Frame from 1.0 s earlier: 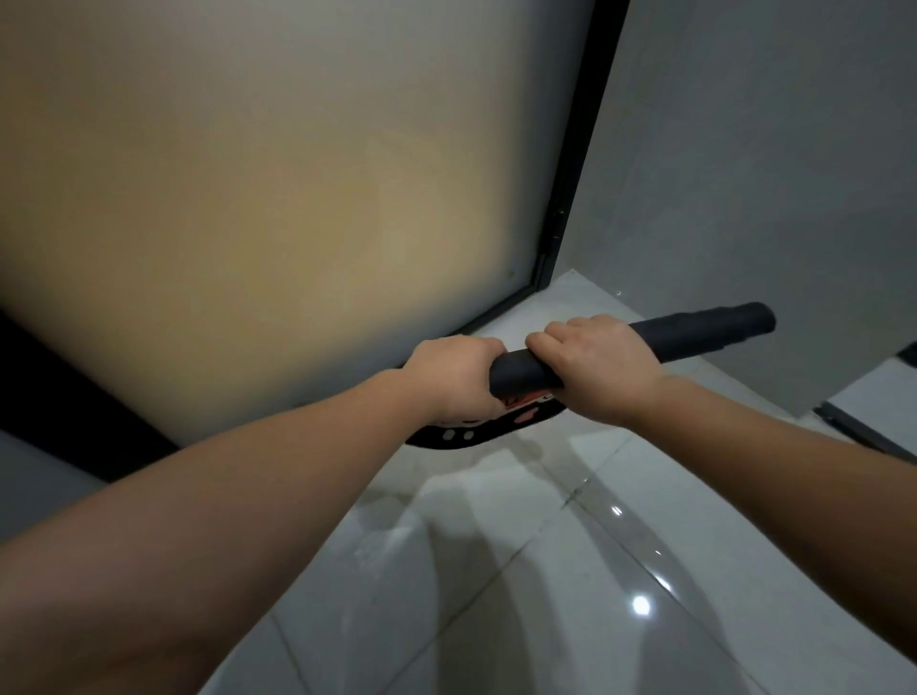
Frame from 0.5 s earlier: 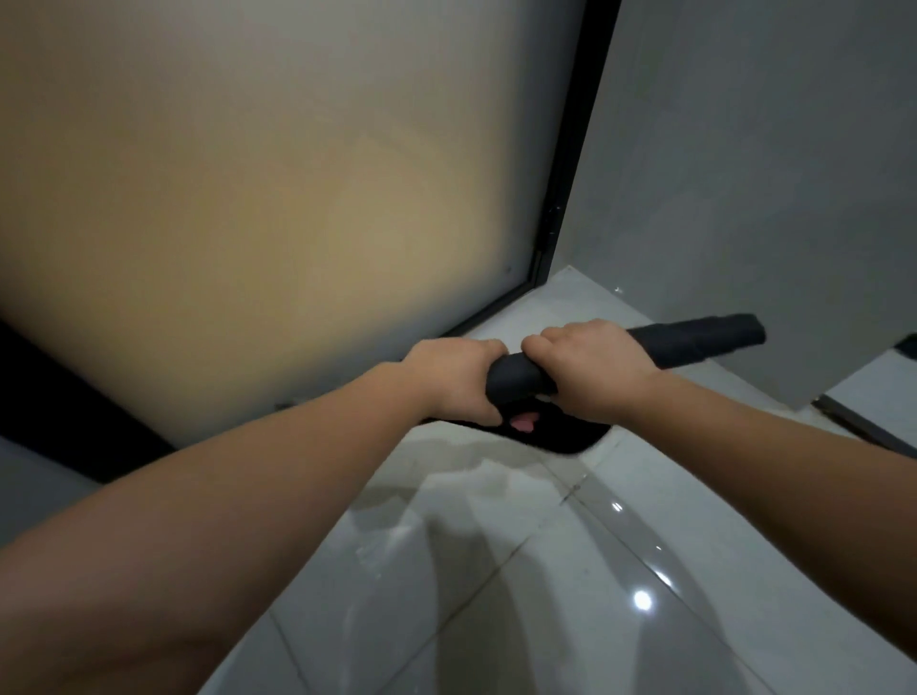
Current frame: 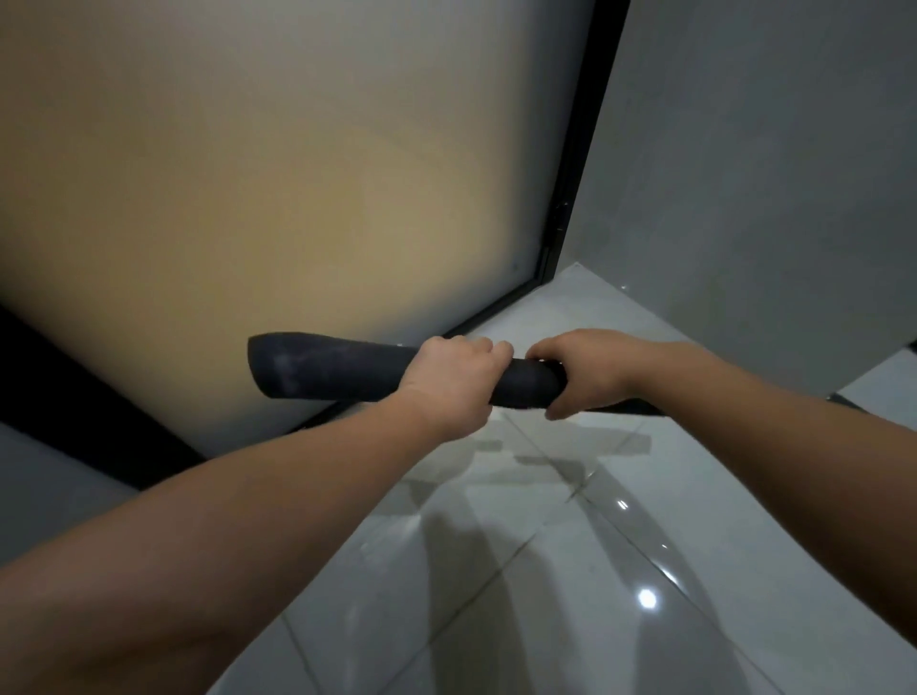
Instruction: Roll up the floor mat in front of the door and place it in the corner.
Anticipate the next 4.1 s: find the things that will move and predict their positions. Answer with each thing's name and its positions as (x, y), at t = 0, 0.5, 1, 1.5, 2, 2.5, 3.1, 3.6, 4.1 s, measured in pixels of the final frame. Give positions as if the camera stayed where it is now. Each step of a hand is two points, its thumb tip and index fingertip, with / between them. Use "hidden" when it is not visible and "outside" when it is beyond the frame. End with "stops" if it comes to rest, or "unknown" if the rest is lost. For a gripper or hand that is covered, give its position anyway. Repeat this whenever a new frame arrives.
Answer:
dark rolled floor mat: (509, 381) (533, 382) (464, 426) (299, 513) outside outside outside outside outside
left hand: (488, 383)/(496, 358) (508, 424)/(505, 383) (459, 471)/(457, 426) (285, 571)/(288, 523) outside outside outside outside outside
right hand: (545, 413)/(528, 374) (549, 386)/(533, 364) (489, 431)/(479, 408) (353, 504)/(313, 487) outside outside outside outside outside

